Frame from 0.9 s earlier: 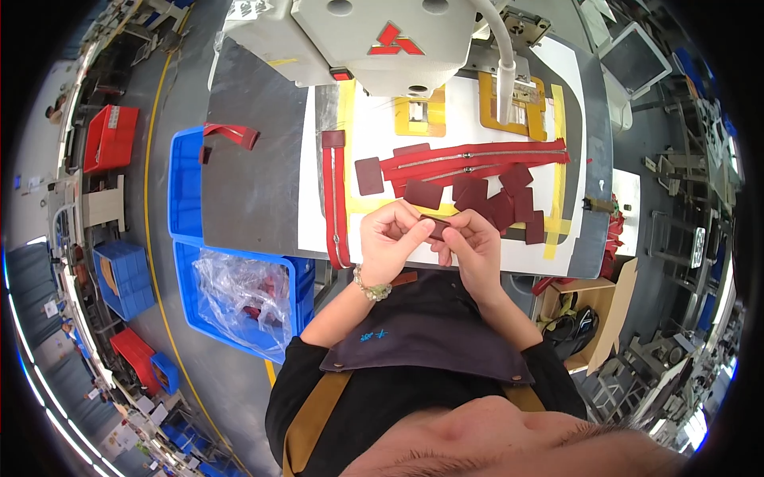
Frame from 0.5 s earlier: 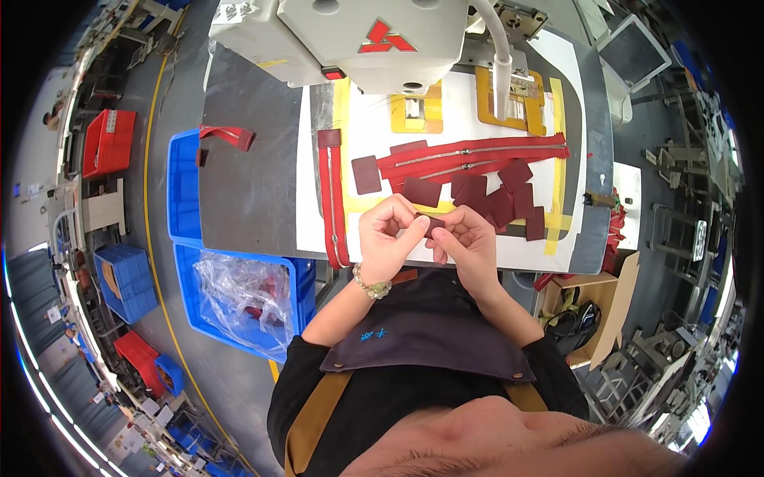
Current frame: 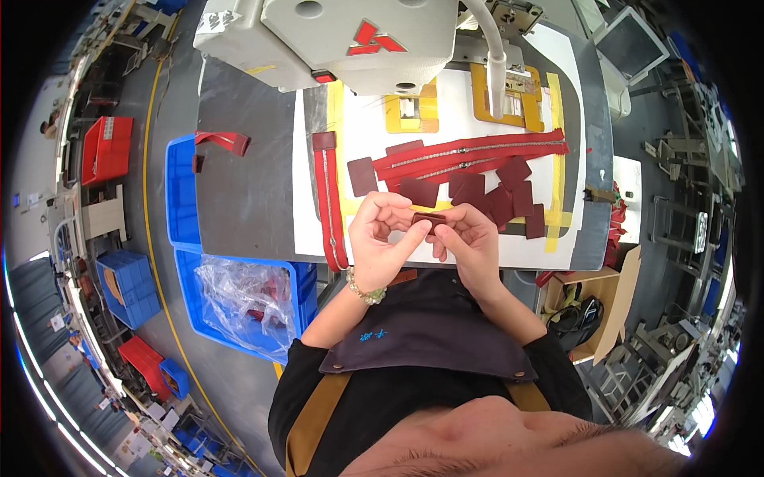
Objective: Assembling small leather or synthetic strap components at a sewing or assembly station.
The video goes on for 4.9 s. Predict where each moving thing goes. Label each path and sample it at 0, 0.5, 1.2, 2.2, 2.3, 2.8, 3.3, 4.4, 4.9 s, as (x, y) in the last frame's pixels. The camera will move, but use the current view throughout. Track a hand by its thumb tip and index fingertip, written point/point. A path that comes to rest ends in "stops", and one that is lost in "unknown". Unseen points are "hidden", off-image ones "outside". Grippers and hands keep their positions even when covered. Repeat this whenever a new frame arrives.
maroon leather patch: (429, 218) (430, 217) (434, 206) (438, 234) (432, 225) (433, 209) (450, 212) (434, 196) (428, 196)
left hand: (424, 226)/(404, 203) (426, 222)/(405, 203) (429, 214)/(418, 198) (422, 238)/(417, 227) (421, 228)/(412, 220) (419, 209)/(414, 211) (424, 229)/(424, 222) (429, 206)/(421, 202) (422, 203)/(413, 201)
right hand: (439, 227)/(435, 219) (438, 233)/(436, 216) (448, 214)/(442, 209) (428, 213)/(419, 215) (438, 198)/(423, 198) (449, 199)/(432, 199) (465, 193)/(438, 195) (440, 208)/(438, 206) (433, 209)/(431, 202)

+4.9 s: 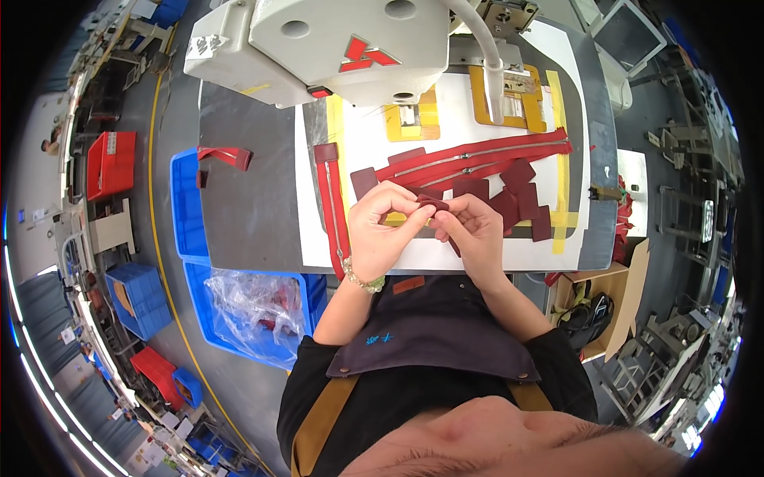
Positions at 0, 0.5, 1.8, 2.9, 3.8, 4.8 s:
maroon leather patch: (432, 204) (436, 210) (436, 206) (410, 115) stops
left hand: (426, 211)/(418, 210) (429, 215)/(419, 214) (430, 211)/(425, 216) (398, 146)/(400, 123) (398, 147)/(409, 124) (377, 145)/(379, 128)
right hand: (438, 216)/(435, 209) (440, 217)/(438, 214) (443, 217)/(443, 218) (411, 113)/(421, 126) (448, 126)/(444, 118) (466, 146)/(454, 125)

